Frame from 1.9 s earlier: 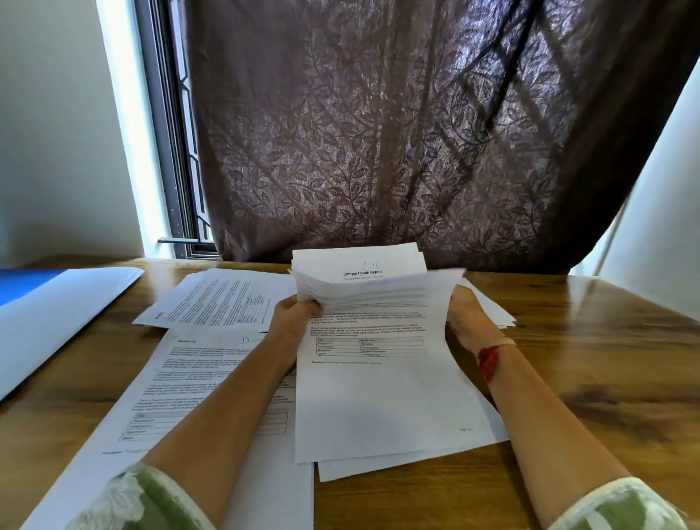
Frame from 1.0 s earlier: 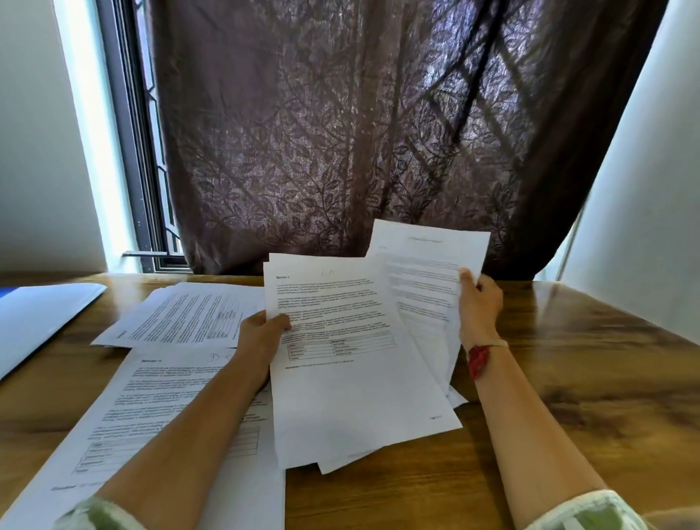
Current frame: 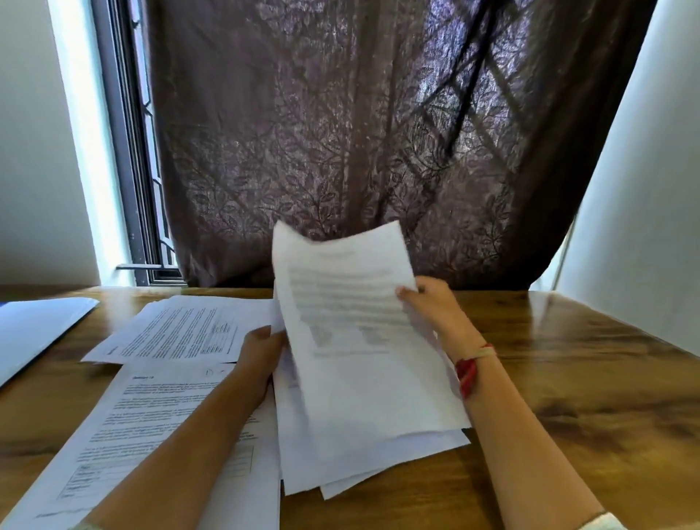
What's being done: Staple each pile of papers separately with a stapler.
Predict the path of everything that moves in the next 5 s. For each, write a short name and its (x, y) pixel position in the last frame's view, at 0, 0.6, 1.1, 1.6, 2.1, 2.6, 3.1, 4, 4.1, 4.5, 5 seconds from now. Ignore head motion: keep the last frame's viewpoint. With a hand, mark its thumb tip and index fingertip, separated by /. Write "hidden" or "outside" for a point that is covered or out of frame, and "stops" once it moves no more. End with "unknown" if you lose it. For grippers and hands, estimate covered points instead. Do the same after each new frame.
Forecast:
stack of printed report pages: (355, 421) (357, 389) (360, 394) (361, 394) (358, 385) (360, 389) (356, 390) (344, 376) (344, 378) (347, 387) (343, 413)
printed sheet with title: (363, 337) (357, 377) hidden hidden hidden hidden hidden hidden hidden hidden hidden
printed sheet of paper: hidden hidden hidden hidden hidden hidden hidden (414, 310) (415, 306) (447, 232) (419, 308)
left hand: (288, 338)/(295, 338) (296, 339)/(300, 331) (295, 343)/(299, 328) (302, 341)/(303, 322) (296, 344)/(299, 326) (298, 333)/(299, 320) (295, 334)/(296, 327) (283, 335)/(289, 325) (279, 336)/(284, 326) (287, 342)/(268, 315) (286, 336)/(288, 317)
right hand: (398, 287)/(399, 301) (386, 322)/(380, 322) (387, 302)/(396, 306) (395, 303)/(398, 305) (406, 297)/(403, 308) (408, 291)/(401, 285) (408, 308)/(401, 313) (407, 308)/(434, 266) (424, 302)/(441, 276) (498, 235)/(496, 239) (461, 309)/(451, 305)

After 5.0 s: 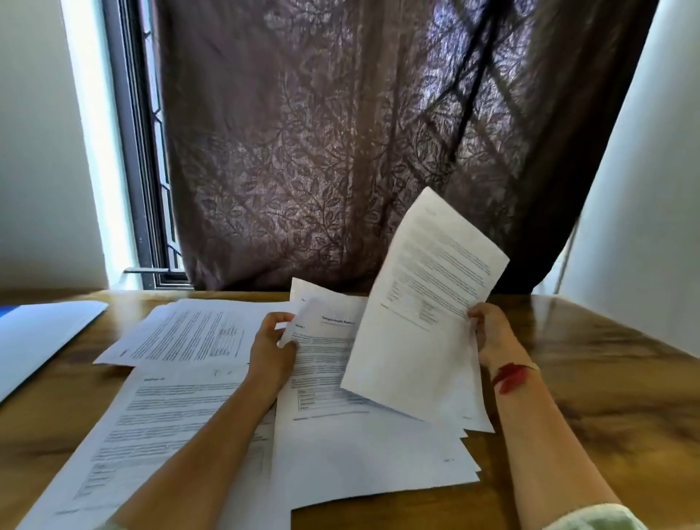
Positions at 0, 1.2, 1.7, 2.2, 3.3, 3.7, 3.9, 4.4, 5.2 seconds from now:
stack of printed report pages: (350, 415) (357, 404) (361, 406) (364, 404) (352, 371) (356, 373) (352, 370) (344, 311) (376, 298)
printed sheet of paper: (424, 311) hidden hidden (460, 200) hidden hidden hidden hidden hidden
left hand: (293, 339)/(296, 320) (287, 335)/(306, 334) (295, 337)/(303, 349) (296, 350)/(301, 352) (270, 340)/(281, 336) (272, 339)/(279, 334) (281, 316)/(263, 307) (288, 297)/(282, 282) (303, 304)/(301, 290)

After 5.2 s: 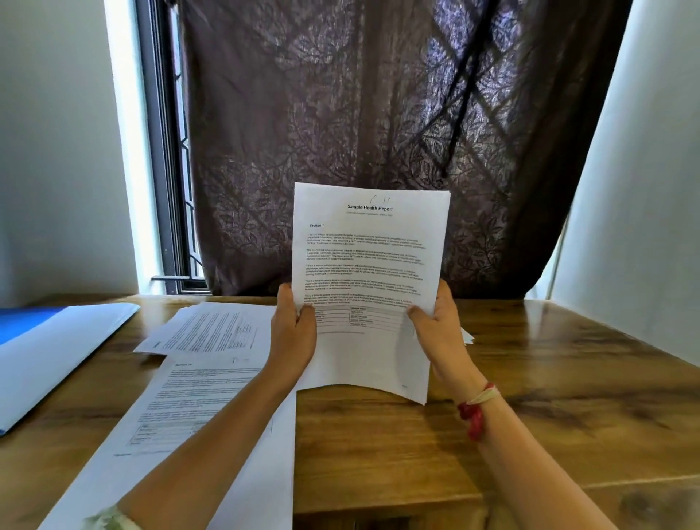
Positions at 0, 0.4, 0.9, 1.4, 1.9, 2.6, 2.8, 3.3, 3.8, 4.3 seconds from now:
stack of printed report pages: (366, 293) (366, 289) (360, 282) (331, 383) (338, 386) (335, 380) (334, 380) (331, 382) stops
left hand: (306, 298)/(305, 287) (307, 300)/(310, 293) (305, 291)/(307, 283) (276, 343)/(280, 329) (284, 343)/(285, 323) (280, 341)/(266, 316) (280, 341)/(266, 313) (283, 338)/(260, 303) (287, 335)/(291, 332) (290, 339)/(295, 335)
right hand: (409, 301)/(417, 275) (403, 315)/(406, 290) (407, 293)/(403, 275) (363, 332)/(366, 329) (369, 317)/(373, 312) (376, 305)/(377, 301) (365, 304)/(366, 304) (368, 311)/(369, 308) (382, 300)/(384, 299) (377, 314)/(384, 312)

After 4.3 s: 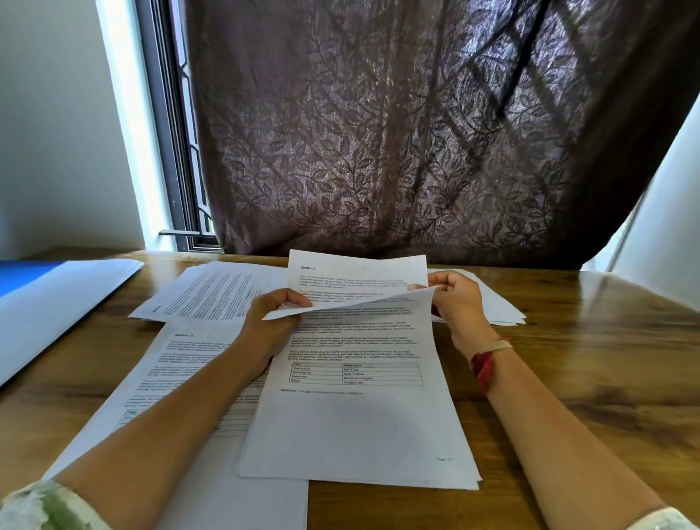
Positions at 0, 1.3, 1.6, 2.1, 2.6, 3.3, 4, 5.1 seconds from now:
stack of printed report pages: (359, 369) (358, 368) (357, 367) (362, 362) (356, 363) (359, 363) (358, 365) (357, 350)
left hand: (307, 311)/(313, 308) (306, 301)/(307, 302) (299, 298)/(306, 303) (297, 303)/(302, 302) (297, 306)/(290, 280) (294, 307)/(298, 294) (298, 311)/(292, 285) (294, 310)/(268, 280)
right hand: (413, 286)/(421, 284) (415, 285)/(426, 278) (407, 276)/(415, 281) (426, 260)/(429, 248) (416, 282)/(406, 277) (422, 283)/(425, 274) (427, 293)/(419, 291) (445, 252)/(397, 270)

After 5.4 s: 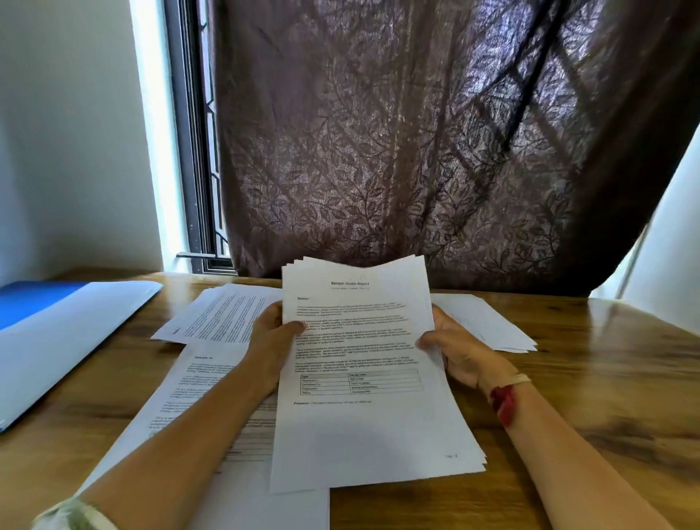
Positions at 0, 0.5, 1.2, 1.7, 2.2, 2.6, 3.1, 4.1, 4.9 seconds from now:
stack of printed report pages: (366, 374) (375, 345) (380, 333) (412, 265) (439, 285) (442, 285) (452, 277) (460, 326) (420, 425)
left hand: (304, 326)/(305, 305) (310, 315)/(316, 299) (311, 302)/(312, 285) (330, 238)/(333, 224) (368, 280)/(372, 265) (370, 282)/(371, 268) (377, 279)/(370, 255) (383, 292)/(395, 298) (356, 328)/(369, 332)
right hand: (408, 345)/(399, 305) (415, 309)/(419, 291) (427, 296)/(424, 283) (485, 254)/(484, 241) (501, 305)/(514, 276) (503, 307)/(512, 281) (508, 314)/(518, 284) (526, 230)/(531, 213) (454, 330)/(452, 316)

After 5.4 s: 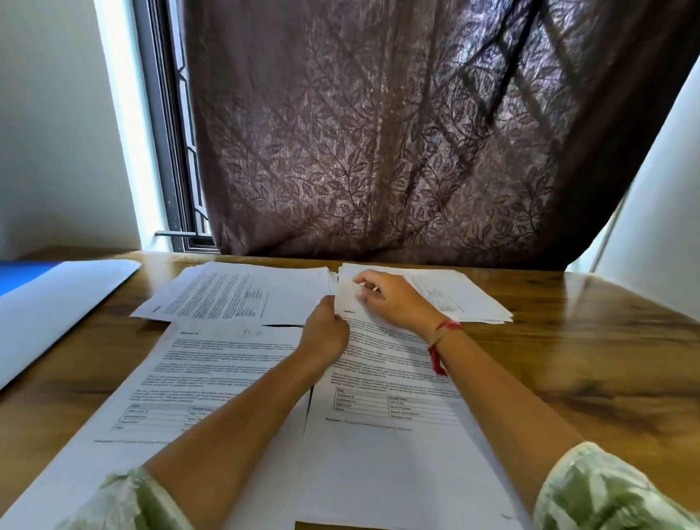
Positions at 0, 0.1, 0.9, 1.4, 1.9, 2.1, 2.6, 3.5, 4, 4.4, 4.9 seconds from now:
stack of printed report pages: (399, 407) (398, 405) (409, 409) (410, 413) (415, 417) (414, 422) (414, 421) (420, 429) (434, 440) (434, 444) (429, 438)
left hand: (345, 305)/(352, 303) (344, 304)/(350, 300) (350, 313)/(342, 288) (351, 314)/(343, 291) (345, 305)/(343, 302) (342, 306)/(341, 300) (341, 305)/(340, 299) (350, 307)/(333, 294) (366, 320)/(356, 314) (362, 322)/(351, 320) (360, 321)/(351, 325)
right hand: (359, 292)/(352, 282) (361, 293)/(353, 280) (360, 292)/(349, 287) (361, 293)/(351, 287) (361, 300)/(351, 292) (356, 295)/(349, 288) (356, 300)/(349, 291) (369, 306)/(359, 309) (351, 322)/(345, 322) (352, 321)/(340, 318) (350, 323)/(344, 312)

